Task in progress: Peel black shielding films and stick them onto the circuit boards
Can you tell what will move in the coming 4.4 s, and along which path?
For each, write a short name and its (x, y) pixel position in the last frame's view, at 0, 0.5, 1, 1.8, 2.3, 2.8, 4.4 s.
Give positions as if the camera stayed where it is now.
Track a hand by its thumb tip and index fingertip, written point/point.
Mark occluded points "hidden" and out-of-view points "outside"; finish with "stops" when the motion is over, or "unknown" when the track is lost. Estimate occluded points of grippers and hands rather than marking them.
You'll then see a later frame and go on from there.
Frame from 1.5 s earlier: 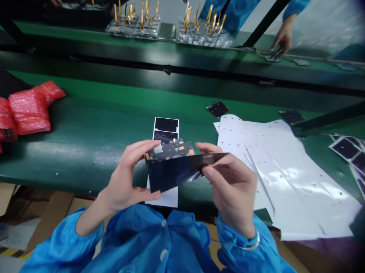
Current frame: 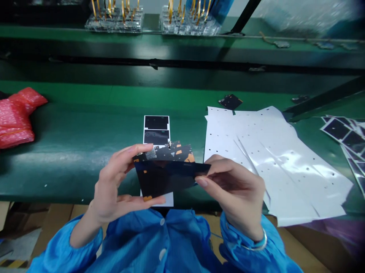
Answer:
circuit board: (167, 158) (167, 157) (158, 88) stops
black shielding film: (170, 177) (170, 161) (158, 88) stops
red bubble-wrap packet: (13, 124) (13, 124) (13, 124) (95, 141) (152, 137) (156, 131) (167, 139)
left hand: (161, 199)/(142, 147) (169, 168)/(171, 153) (72, 115)/(49, 106) (58, 150)/(79, 147) (149, 166)/(153, 155) (142, 158)/(153, 155) (117, 166)/(136, 145)
right hand: (194, 175)/(203, 182) (203, 162)/(198, 161) unknown

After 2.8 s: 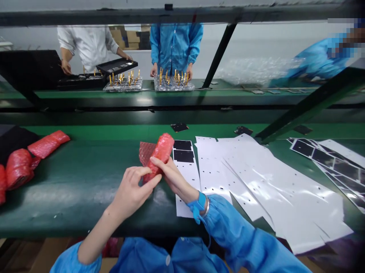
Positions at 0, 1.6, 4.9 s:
red bubble-wrap packet: (158, 156) (166, 161) hidden
left hand: (148, 178)/(156, 175) (132, 180)/(143, 168) (64, 148)/(47, 143)
right hand: (149, 159)/(152, 157) (173, 158)/(169, 152) unknown

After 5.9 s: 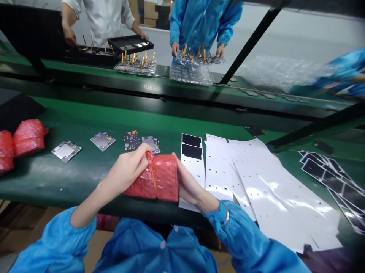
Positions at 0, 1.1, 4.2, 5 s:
red bubble-wrap packet: (154, 177) (154, 186) (78, 224) hidden
circuit board: hidden hidden (150, 174) (157, 167)
left hand: (144, 156)/(150, 157) (149, 144)/(152, 149) (87, 208)/(86, 206) (169, 166)/(166, 167)
right hand: (172, 153)/(145, 166) (155, 185)/(149, 171) (153, 185)/(144, 172) (188, 179)/(192, 160)

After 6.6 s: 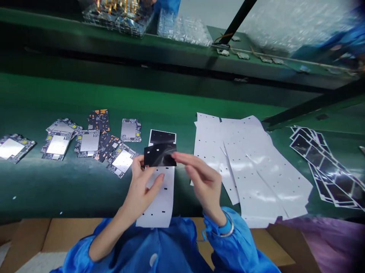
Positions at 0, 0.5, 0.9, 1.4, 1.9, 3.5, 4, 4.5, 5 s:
black shielding film: (160, 155) (172, 158) (183, 162) (147, 195) (155, 196) (158, 188) (166, 102) stops
black shielding film: (163, 137) (163, 137) (163, 137) (163, 137) (163, 137) (163, 137) (163, 137) (165, 140) (167, 149)
white backing strip: (159, 182) (159, 182) (159, 182) (159, 182) (159, 182) (159, 182) (159, 182) (162, 180) (165, 196)
circuit board: (122, 160) (126, 157) (134, 163) (146, 177) (139, 188) (153, 174) (166, 102) stops
left hand: (160, 174)/(164, 167) (132, 166)/(133, 152) (130, 172)/(145, 155) (148, 204)/(134, 172) (150, 222)/(123, 179) (151, 208)/(138, 180) (163, 127)/(157, 105) (158, 160)/(156, 161) (169, 167)/(170, 170)
right hand: (182, 164)/(175, 158) (187, 163)/(187, 164) (191, 162)/(192, 164) (173, 188)/(178, 188) (176, 190)/(182, 189) (175, 187)/(184, 192) (156, 181)/(165, 147) (162, 180)/(161, 156) (176, 159)/(171, 167)

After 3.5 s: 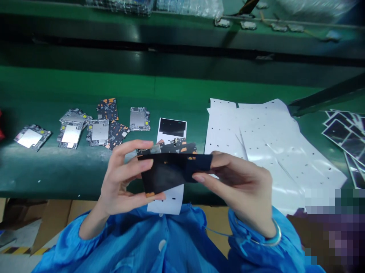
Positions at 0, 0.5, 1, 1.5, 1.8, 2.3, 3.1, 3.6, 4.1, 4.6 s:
black shielding film: (173, 171) (247, 86) stops
black shielding film: (172, 127) (172, 127) (175, 127) (176, 136) (221, 103) (170, 141) (196, 133) (188, 146) (183, 159) (183, 160)
white backing strip: (168, 196) (168, 196) (173, 167) (179, 182) (179, 154) (180, 165) stops
circuit board: (140, 118) (140, 118) (140, 118) (140, 118) (140, 118) (140, 118) (113, 114) (159, 140) (176, 143) (178, 144)
circuit board: (168, 155) (247, 86) stops
left hand: (163, 193)/(151, 162) (173, 112)/(166, 89) (169, 147)/(166, 148) (181, 153)/(181, 157) (168, 135)/(163, 127) (175, 157)/(177, 151) (127, 113)/(121, 102) (150, 154)/(149, 115) (168, 187)/(152, 120) (166, 191)/(151, 126)
right hand: (189, 173)/(199, 177) (166, 169)/(175, 134) (173, 167)/(171, 142) (188, 145)/(183, 154) (240, 113)/(236, 115) (191, 139)/(192, 139) (217, 142)/(218, 144) (205, 149)/(212, 151) (204, 165)/(215, 169) (207, 167)/(221, 173)

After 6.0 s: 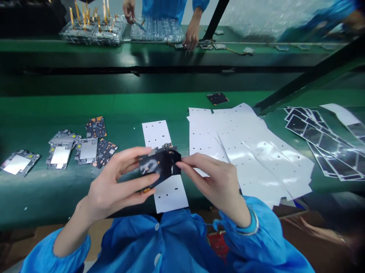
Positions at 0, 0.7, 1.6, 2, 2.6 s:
black shielding film: (160, 166) (147, 104) stops
white backing strip: (167, 182) (178, 146) hidden hidden hidden
circuit board: (160, 162) (147, 104) stops
pile of white backing sheets: (249, 150) (249, 150) (246, 148) (242, 152) (238, 172)
left hand: (151, 189)/(165, 179) (167, 146)/(161, 126) (231, 153)/(225, 130) (235, 151)/(231, 129) (230, 140)/(225, 124)
right hand: (180, 163)/(183, 171) (182, 181)/(179, 158) (249, 133)/(260, 134) (237, 135)/(243, 137) (223, 155)/(233, 141)

